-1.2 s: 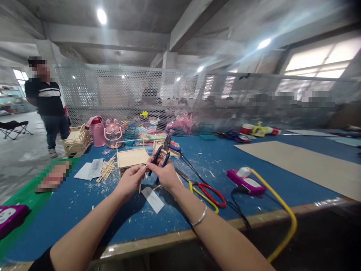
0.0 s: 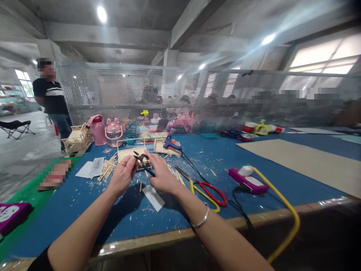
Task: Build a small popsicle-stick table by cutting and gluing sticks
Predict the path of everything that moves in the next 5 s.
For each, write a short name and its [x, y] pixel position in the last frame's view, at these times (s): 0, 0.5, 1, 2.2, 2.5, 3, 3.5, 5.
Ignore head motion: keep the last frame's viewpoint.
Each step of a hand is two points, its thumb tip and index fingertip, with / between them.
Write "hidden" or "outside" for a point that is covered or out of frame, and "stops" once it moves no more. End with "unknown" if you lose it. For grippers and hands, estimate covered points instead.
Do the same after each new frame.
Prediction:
blue-handled cutting pliers: [144, 163] [144, 163] [144, 163] [144, 162] [149, 160] [149, 159] [162, 153] [147, 166]
short wooden stick: [137, 159] [138, 160] [138, 161] [139, 162] [140, 164] [137, 166] [134, 173] [141, 175]
left hand: [136, 156]/[136, 167] [137, 156]/[136, 168] [137, 158]/[134, 170] [138, 160]/[138, 171] [139, 159]/[138, 168] [134, 161]/[133, 165] [132, 160]/[132, 164] [141, 165]/[145, 165]
right hand: [153, 178]/[144, 152] [153, 179]/[141, 154] [152, 178]/[140, 162] [151, 173]/[147, 158] [153, 174]/[142, 165] [154, 174]/[152, 154] [161, 163]/[157, 152] [147, 177]/[143, 168]

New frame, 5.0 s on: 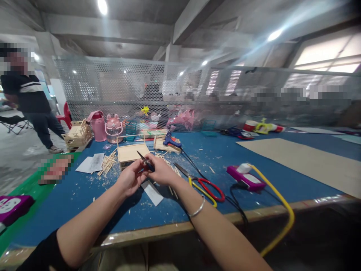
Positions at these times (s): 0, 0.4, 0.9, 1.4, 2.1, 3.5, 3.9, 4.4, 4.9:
blue-handled cutting pliers: [147, 162] [152, 155] [155, 153] [156, 153] [160, 151] [152, 156] [148, 162] [154, 157] [150, 161]
short wooden stick: [141, 170] [144, 167] [145, 167] [145, 167] [146, 165] [144, 165] [143, 164] [144, 160] [143, 160]
left hand: [141, 161]/[144, 160] [138, 159]/[142, 158] [145, 163]/[150, 167] [149, 165]/[148, 171] [147, 168]/[150, 170] [151, 168]/[150, 168] [148, 168]/[147, 171] [146, 161]/[143, 164] [143, 163]/[145, 165]
right hand: [147, 173]/[143, 164] [146, 165]/[148, 158] [146, 163]/[149, 156] [146, 163]/[150, 155] [148, 160]/[153, 152] [145, 163]/[146, 160] [144, 163]/[141, 158] [160, 166]/[149, 151] [158, 171]/[145, 154]

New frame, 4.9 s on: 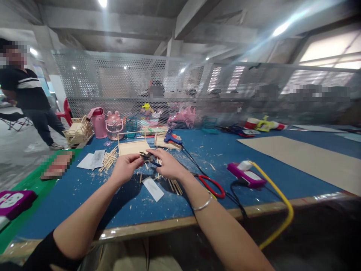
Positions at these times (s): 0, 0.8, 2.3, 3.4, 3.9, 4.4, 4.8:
blue-handled cutting pliers: [151, 158] [150, 159] [148, 159] [163, 153] [178, 163] stops
short wooden stick: [144, 157] [144, 157] [143, 158] [146, 161] [142, 166] [145, 165] [146, 166]
left hand: [145, 160]/[146, 162] [144, 161]/[146, 164] [148, 158]/[146, 158] [145, 164]/[136, 162] [148, 167]/[141, 164] [146, 165]/[146, 172] [138, 159]/[139, 165]
right hand: [158, 168]/[146, 151] [158, 168]/[145, 151] [154, 168]/[141, 159] [157, 155]/[154, 148] [146, 167]/[144, 168] [144, 169]/[145, 172] [147, 169]/[150, 170]

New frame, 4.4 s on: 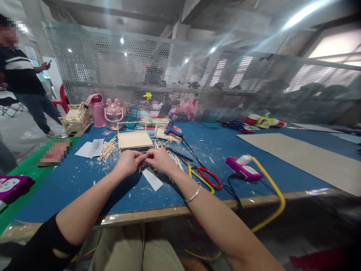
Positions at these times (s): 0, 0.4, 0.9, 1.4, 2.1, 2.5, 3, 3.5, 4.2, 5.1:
small white sandpaper strip: [152, 179] [152, 179] [152, 179] [147, 171] [147, 174] stops
short wooden stick: [146, 156] [147, 156] [157, 168] [153, 166] [147, 165] [146, 164] [146, 164] [146, 165] [148, 156] [149, 163]
left hand: [147, 155]/[146, 162] [138, 149]/[140, 156] [140, 163]/[140, 165] [142, 167]/[142, 166] [146, 175]/[142, 168] [146, 176]/[142, 169] [146, 175]/[142, 169] [146, 175]/[143, 167] [149, 163]/[145, 162] [147, 172]/[144, 166]
right hand: [144, 159]/[145, 162] [147, 160]/[150, 161] [157, 167]/[160, 167] [155, 167]/[156, 167] [149, 166]/[149, 168] [147, 164]/[148, 165] [147, 164]/[147, 165] [146, 166]/[146, 166] [148, 154]/[148, 161] [152, 163]/[151, 165]

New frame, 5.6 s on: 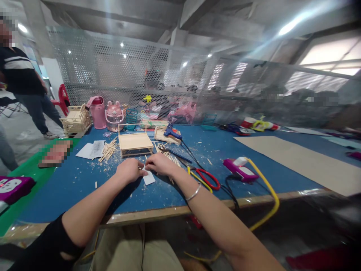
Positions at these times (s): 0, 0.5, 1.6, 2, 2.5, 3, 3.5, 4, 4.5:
short wooden stick: [145, 167] [145, 165] [150, 171] [153, 181] [150, 177] [148, 171] [149, 168] [148, 158] [144, 160]
left hand: [147, 173]/[143, 168] [146, 173]/[144, 169] [148, 178]/[143, 175] [147, 178]/[144, 173] [147, 177]/[145, 173] [148, 177]/[144, 174] [147, 177]/[144, 173] [147, 172]/[146, 169] [146, 158]/[145, 168]
right hand: [146, 167]/[146, 168] [144, 166]/[149, 168] [150, 173]/[155, 175] [153, 177]/[157, 179] [153, 176]/[155, 178] [152, 172]/[154, 175] [152, 170]/[154, 172] [147, 154]/[150, 162] [147, 159]/[145, 161]

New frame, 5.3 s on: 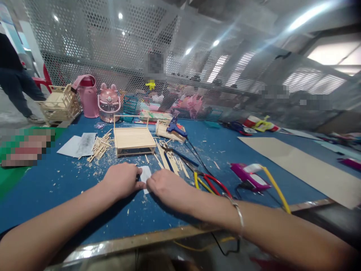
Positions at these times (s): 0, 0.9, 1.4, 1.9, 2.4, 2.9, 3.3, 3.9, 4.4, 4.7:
short wooden stick: [147, 187] [148, 188] [149, 189] [147, 160] [146, 163] [151, 161] [142, 165] [147, 165] [150, 181] [150, 181]
left hand: [147, 183]/[140, 175] [146, 183]/[140, 174] [146, 184]/[139, 177] [145, 184]/[140, 176] [149, 162]/[146, 172] [152, 162]/[146, 174] [147, 165]/[145, 165] [147, 164]/[146, 169] [149, 183]/[143, 179] [149, 184]/[142, 179]
right hand: [149, 181]/[151, 185] [152, 183]/[152, 188] [152, 184]/[153, 188] [149, 170]/[149, 174] [149, 163]/[147, 164] [153, 160]/[148, 163] [150, 169]/[145, 171] [151, 163]/[148, 166] [150, 181]/[151, 182] [151, 179]/[151, 182]

